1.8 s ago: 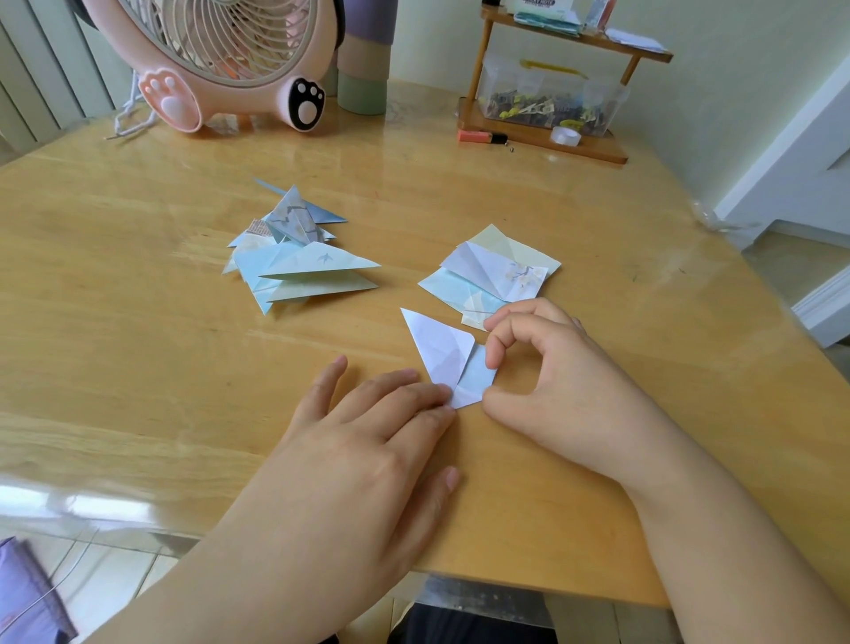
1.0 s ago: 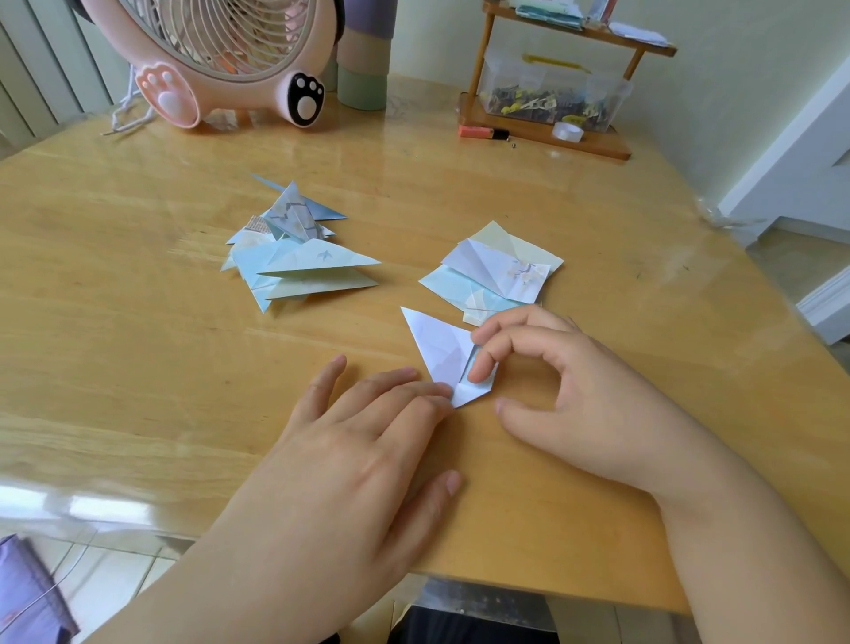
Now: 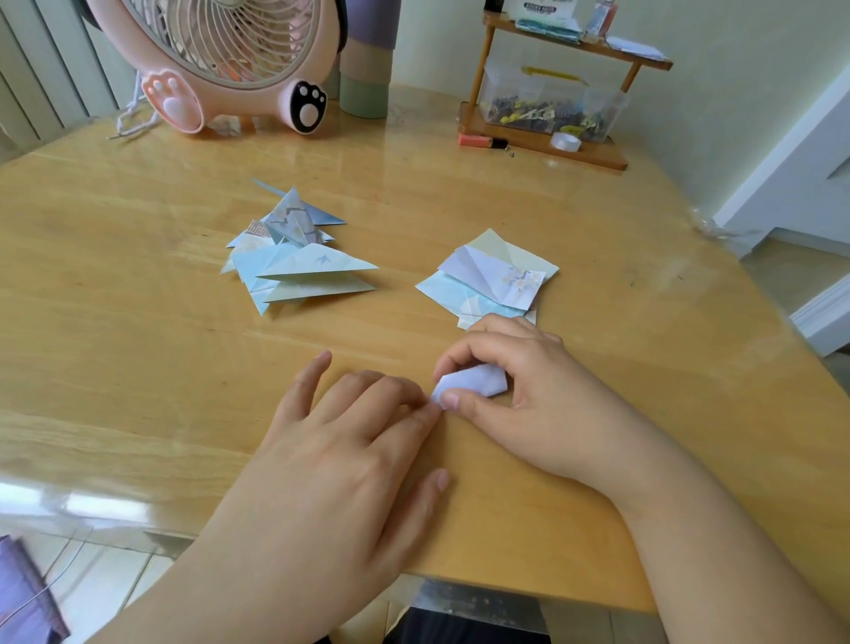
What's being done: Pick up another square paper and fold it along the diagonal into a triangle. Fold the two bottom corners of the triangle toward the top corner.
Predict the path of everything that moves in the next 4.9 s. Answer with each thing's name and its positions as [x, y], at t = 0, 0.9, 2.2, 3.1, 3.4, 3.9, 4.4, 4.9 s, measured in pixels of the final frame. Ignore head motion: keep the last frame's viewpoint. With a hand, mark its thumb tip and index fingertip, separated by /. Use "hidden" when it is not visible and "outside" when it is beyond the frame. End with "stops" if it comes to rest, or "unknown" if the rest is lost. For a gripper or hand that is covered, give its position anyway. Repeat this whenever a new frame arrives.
lavender folded paper: [473, 382] [474, 376] [422, 354] [415, 326] [431, 243] [306, 198] stops
pale blue floral square paper: [493, 276] [493, 276] [493, 276] [493, 276] [494, 273] [494, 269] [486, 259] [506, 204]
left hand: [436, 472]/[429, 425] [442, 442]/[437, 431] [426, 370]/[427, 346] [380, 318]/[391, 257] [348, 214]/[344, 215] [304, 220]/[295, 195] [432, 261]/[469, 211] [437, 250]/[472, 207]
right hand: [434, 391]/[429, 381] [508, 361]/[500, 369] [451, 336]/[451, 348] [465, 313]/[464, 311] [481, 257]/[472, 246] [479, 285]/[496, 249] [522, 275]/[496, 271] [501, 251]/[513, 241]

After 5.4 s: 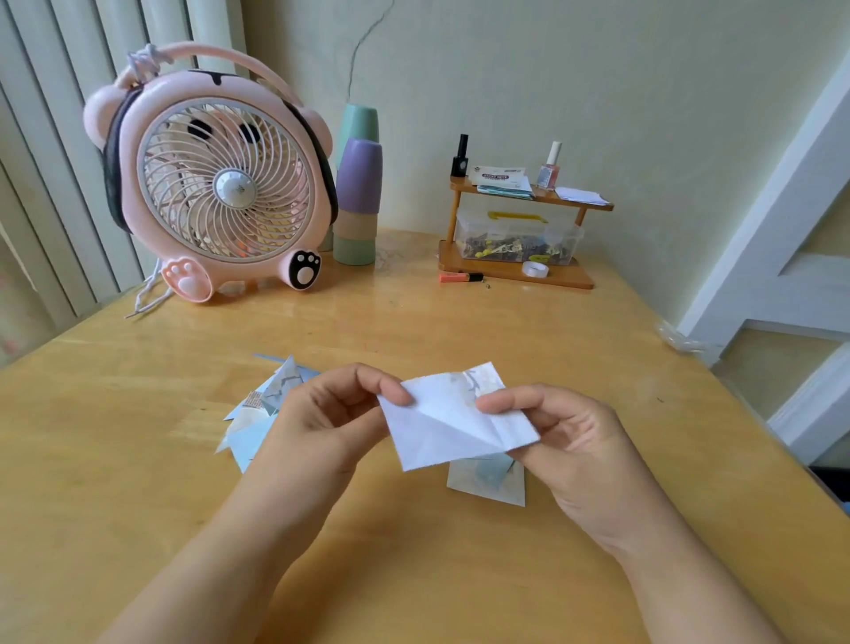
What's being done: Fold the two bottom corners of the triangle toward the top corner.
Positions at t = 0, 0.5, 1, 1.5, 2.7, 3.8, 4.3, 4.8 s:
pale blue floral square paper: [456, 418] [440, 376] [450, 395] [442, 386] [434, 456] [441, 454] stops
left hand: [406, 413]/[416, 398] [410, 412]/[443, 379] [436, 438]/[452, 392] [454, 419]/[428, 430] [471, 431]/[456, 410] [458, 434]/[456, 411] [465, 434]/[460, 411] [459, 440]/[464, 415]
right hand: [481, 431]/[479, 409] [469, 423]/[456, 379] [507, 423]/[487, 405] [489, 406]/[489, 414] [476, 413]/[460, 422] [519, 363]/[488, 407] [474, 417]/[494, 456] [471, 421]/[497, 445]

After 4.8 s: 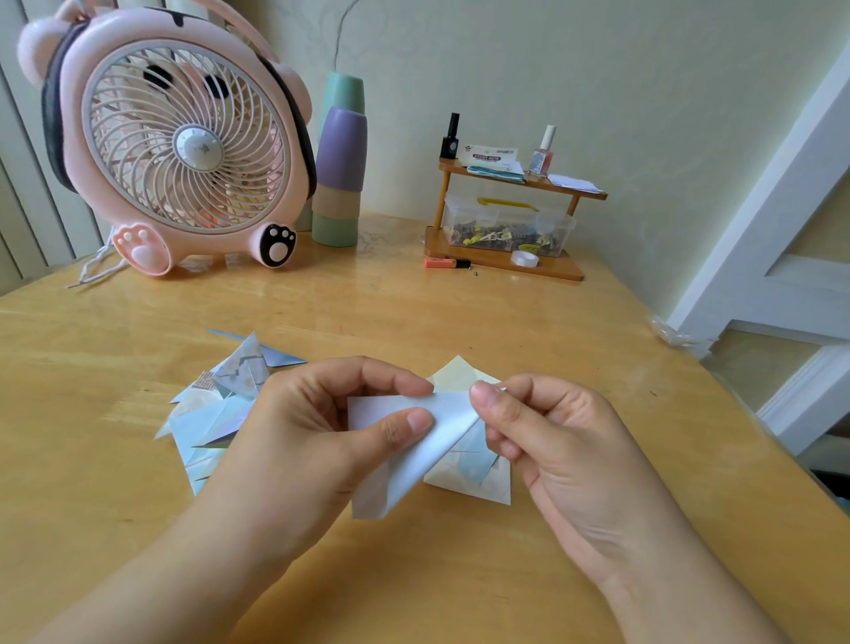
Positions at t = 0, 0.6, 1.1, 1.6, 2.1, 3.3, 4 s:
pale blue floral square paper: [412, 445] [401, 436] [407, 439] [406, 442] [403, 442] [387, 636] [394, 621]
left hand: [438, 423]/[445, 395] [430, 417]/[437, 386] [428, 413]/[441, 376] [426, 413]/[435, 391] [423, 404]/[428, 394] [388, 551]/[386, 543] [347, 626]/[358, 616]
right hand: [454, 402]/[484, 431] [535, 346]/[474, 387] [467, 399]/[486, 444] [469, 399]/[485, 445] [473, 378]/[467, 422] [391, 533]/[419, 546] [381, 528]/[413, 539]

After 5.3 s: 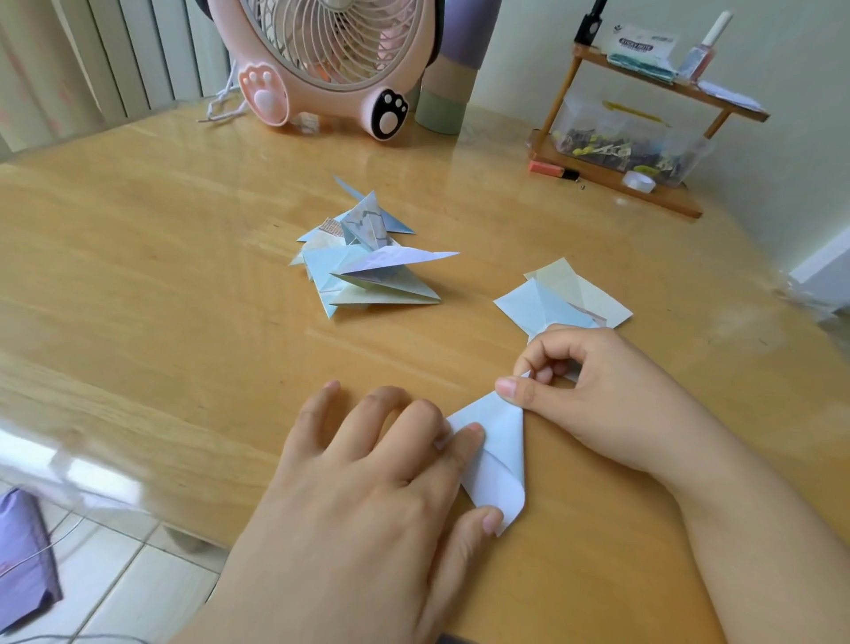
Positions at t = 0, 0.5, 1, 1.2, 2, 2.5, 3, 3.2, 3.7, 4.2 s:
left hand: [488, 489]/[457, 437] [463, 501]/[452, 445] [471, 496]/[471, 430] [466, 498]/[462, 443] [474, 500]/[463, 442] [465, 503]/[467, 442] [474, 498]/[462, 442] stops
right hand: [492, 384]/[514, 392] [490, 384]/[514, 391] [506, 372]/[535, 362] [509, 364]/[530, 379] [507, 377]/[520, 386] [511, 378]/[528, 384] [511, 417]/[529, 424] [511, 418]/[530, 425] [512, 490]/[543, 498] [517, 469]/[536, 472]

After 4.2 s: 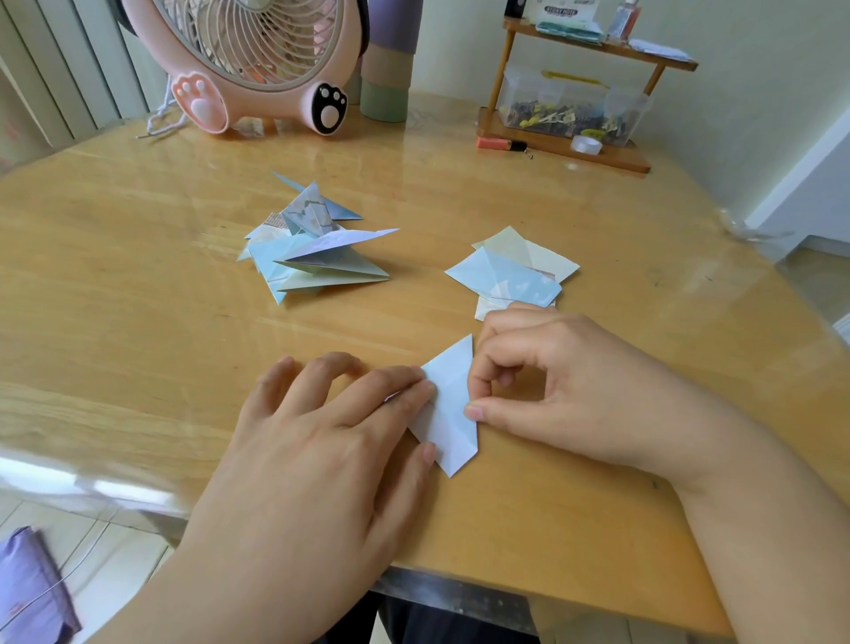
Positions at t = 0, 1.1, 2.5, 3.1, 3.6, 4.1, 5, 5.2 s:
pale blue floral square paper: [448, 405] [452, 404] [449, 403] [447, 398] [464, 359] [460, 388] [443, 372] [427, 389]
left hand: [425, 446]/[419, 402] [424, 446]/[418, 402] [428, 449]/[421, 402] [427, 445]/[412, 368] [428, 340]/[401, 315] [446, 361]/[445, 322] [434, 369]/[430, 361] [382, 413]/[378, 437]
right hand: [463, 414]/[481, 415] [462, 330]/[478, 332] [456, 360]/[450, 326] [438, 414]/[464, 343] [473, 322]/[480, 224] [503, 331]/[474, 254] [478, 378]/[474, 385] [461, 406]/[458, 415]

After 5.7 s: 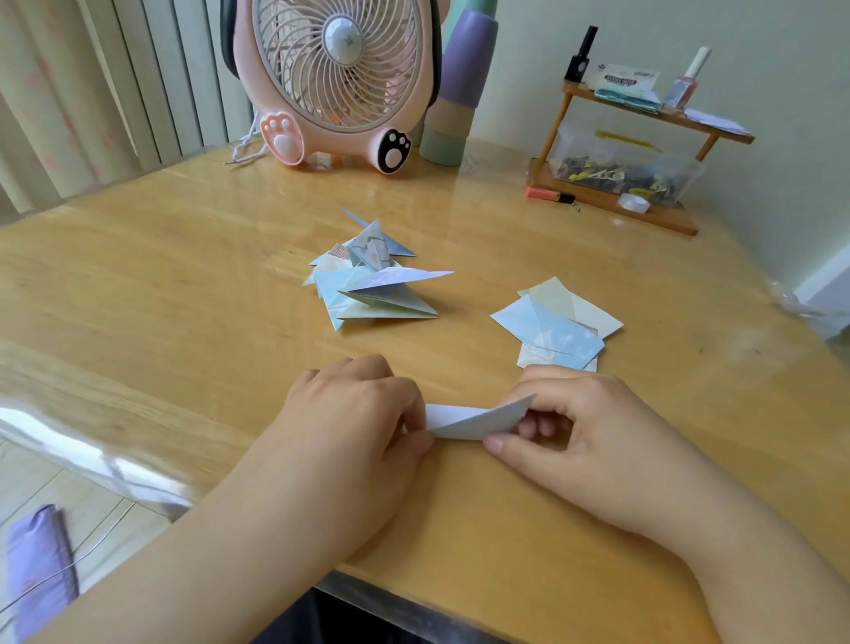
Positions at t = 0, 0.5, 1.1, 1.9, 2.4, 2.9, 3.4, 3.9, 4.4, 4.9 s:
pale blue floral square paper: [467, 421] [471, 405] [466, 415] [461, 423] [468, 413] [461, 417] [456, 398] [565, 340] [555, 285] [543, 255]
left hand: [442, 395]/[434, 414] [445, 383]/[398, 407] [445, 390]/[484, 383] [443, 406]/[462, 413] [436, 411]/[475, 416] [423, 428]/[441, 377] [448, 444]/[483, 386] [528, 351]/[605, 297] [538, 331]/[557, 306] [536, 292]/[545, 279]
right hand: [482, 443]/[509, 452] [469, 419]/[507, 443] [463, 420]/[463, 408] [418, 423]/[432, 436] [488, 420]/[504, 437] [493, 418]/[421, 350] [491, 378]/[472, 383] [586, 336]/[576, 334] [582, 327]/[558, 289] [558, 327]/[537, 317]

